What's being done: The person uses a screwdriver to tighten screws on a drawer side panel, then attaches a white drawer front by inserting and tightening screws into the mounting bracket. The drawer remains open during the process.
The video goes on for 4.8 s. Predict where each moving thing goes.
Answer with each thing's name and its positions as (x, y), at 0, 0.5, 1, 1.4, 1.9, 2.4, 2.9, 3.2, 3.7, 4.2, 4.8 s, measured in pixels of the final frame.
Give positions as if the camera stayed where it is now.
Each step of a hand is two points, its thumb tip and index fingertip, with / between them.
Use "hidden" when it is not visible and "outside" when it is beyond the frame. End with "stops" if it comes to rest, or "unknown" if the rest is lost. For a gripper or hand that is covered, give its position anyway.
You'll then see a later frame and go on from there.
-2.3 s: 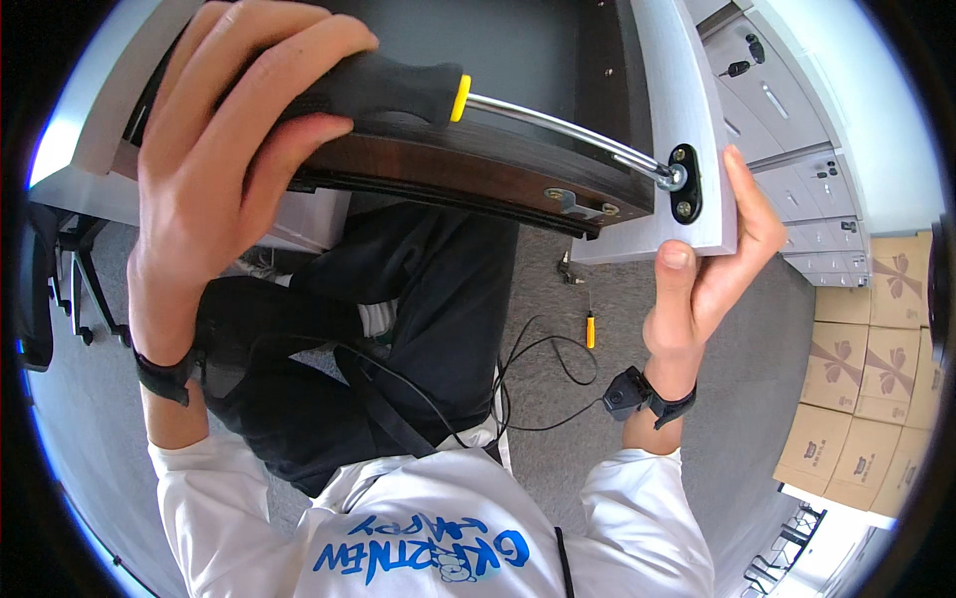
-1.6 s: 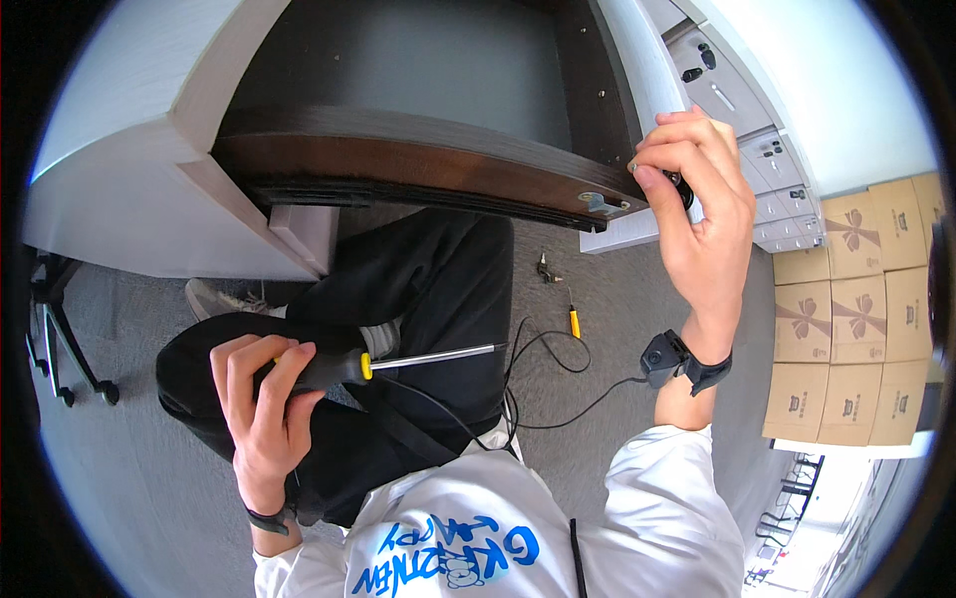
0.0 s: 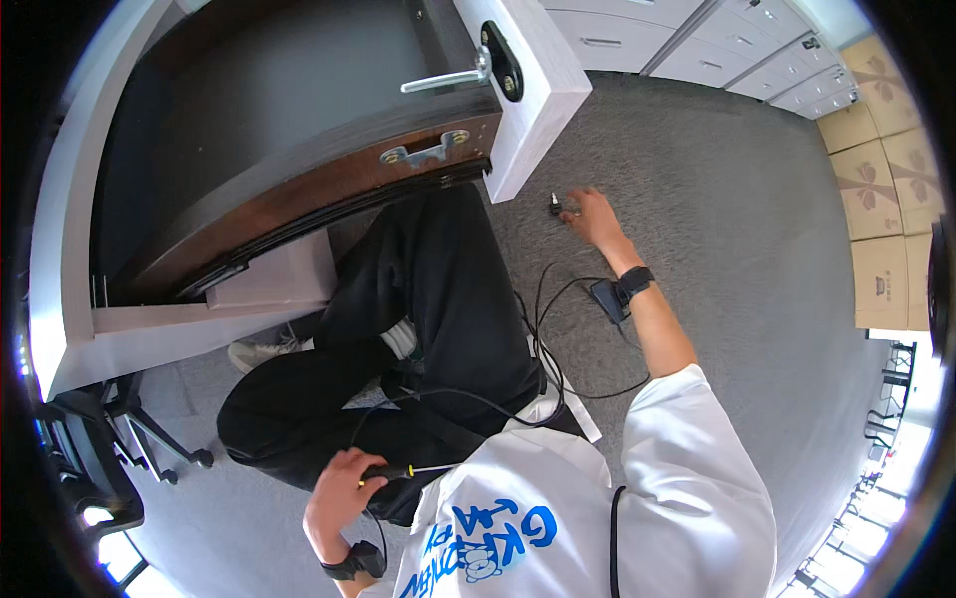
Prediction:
bunch of black-headed keys: (557, 206) (562, 186) (653, 55) (611, 46) (553, 37) (527, 54) (520, 75) (511, 69) (533, 51) (545, 55) hidden
left hand: (380, 480)/(378, 463) (390, 469)/(385, 443) (430, 244)/(384, 116) (399, 132)/(429, 83) (425, 130)/(435, 79) (418, 150)/(416, 72) (300, 166)/(294, 91) (288, 258)/(307, 219) (326, 354)/(331, 333) (336, 376)/(340, 359) (361, 416)/(362, 405)
right hand: (566, 208)/(568, 188) (564, 181)/(564, 179) (583, 96)/(581, 66) (573, 99)/(565, 69) (568, 89)/(556, 77) (551, 39)/(560, 105) (534, 61)/(555, 99) (557, 23)/(507, 100) (565, 85)/(532, 55) (547, 84)/(533, 56) (573, 68)/(558, 19)

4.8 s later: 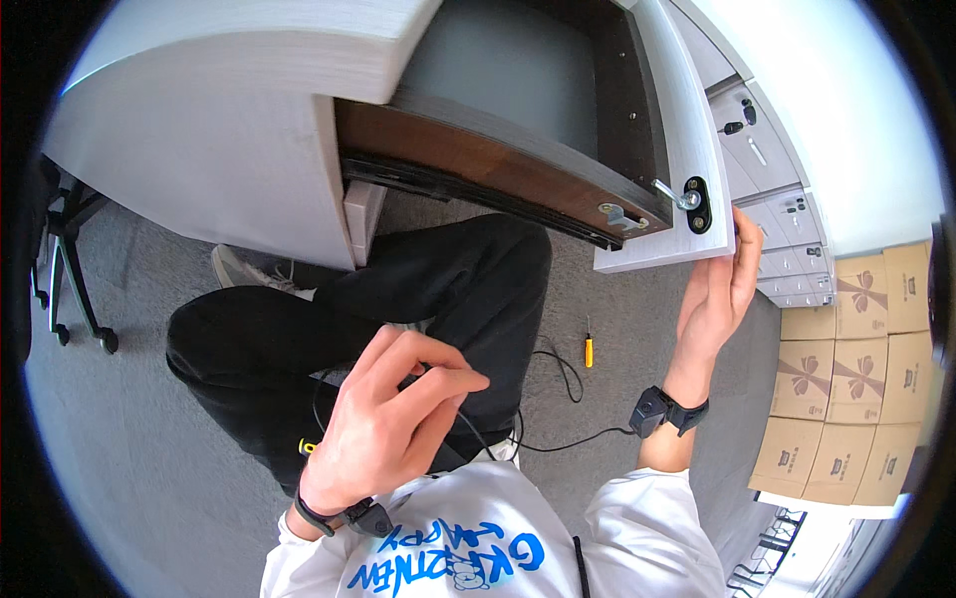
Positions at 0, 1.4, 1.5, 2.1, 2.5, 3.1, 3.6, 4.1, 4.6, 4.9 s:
large black and yellow screwdriver: (321, 448) (366, 471) (364, 472) (379, 418) (427, 404) (466, 382) (503, 357) (498, 364) (505, 370) (509, 367)
left hand: (446, 392)/(476, 382) (365, 481)/(370, 459) (359, 481)/(364, 462) (390, 444)/(386, 409) (436, 449)/(429, 375) (436, 446)/(449, 376) (488, 431)/(486, 350) (487, 442)/(481, 352) (494, 449)/(486, 357) (502, 440)/(493, 352)
right hand: (724, 236)/(724, 201) (614, 279)/(718, 255) (600, 298)/(704, 284) (550, 321)/(575, 287) (465, 306)/(526, 206) (613, 305)/(605, 284) (730, 253)/(763, 190) (689, 218)/(732, 183) (686, 217)/(745, 186) (678, 218)/(743, 189)

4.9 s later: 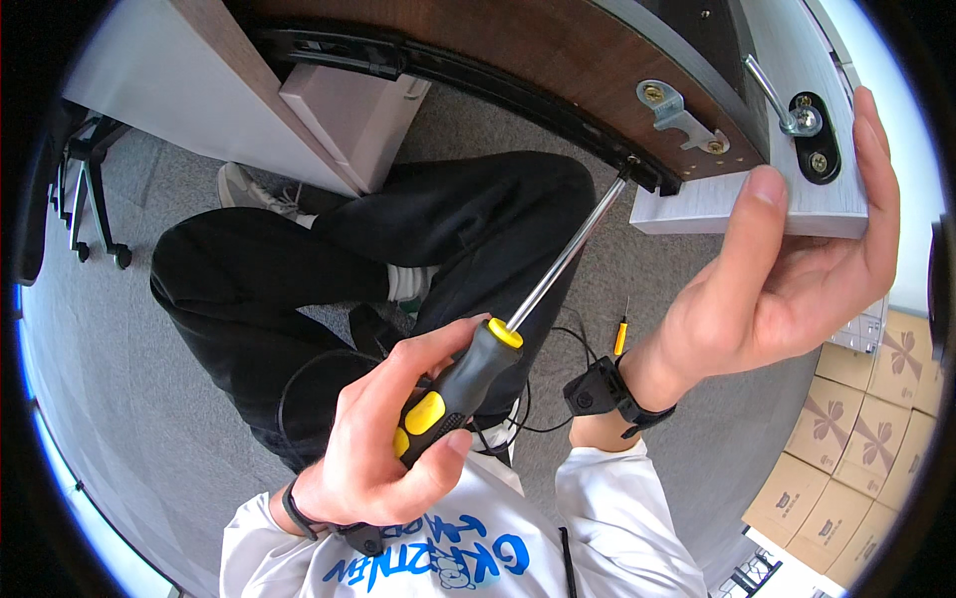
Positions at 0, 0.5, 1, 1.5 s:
large black and yellow screwdriver: (494, 345) (516, 333) (526, 324) (533, 304)
left hand: (453, 444)/(467, 321) (462, 404)/(519, 318) (516, 390)/(505, 312) (528, 375)/(511, 279)
right hand: (780, 169)/(880, 144) (752, 165)/(826, 94) (726, 140)/(806, 51) (733, 121)/(792, 16)

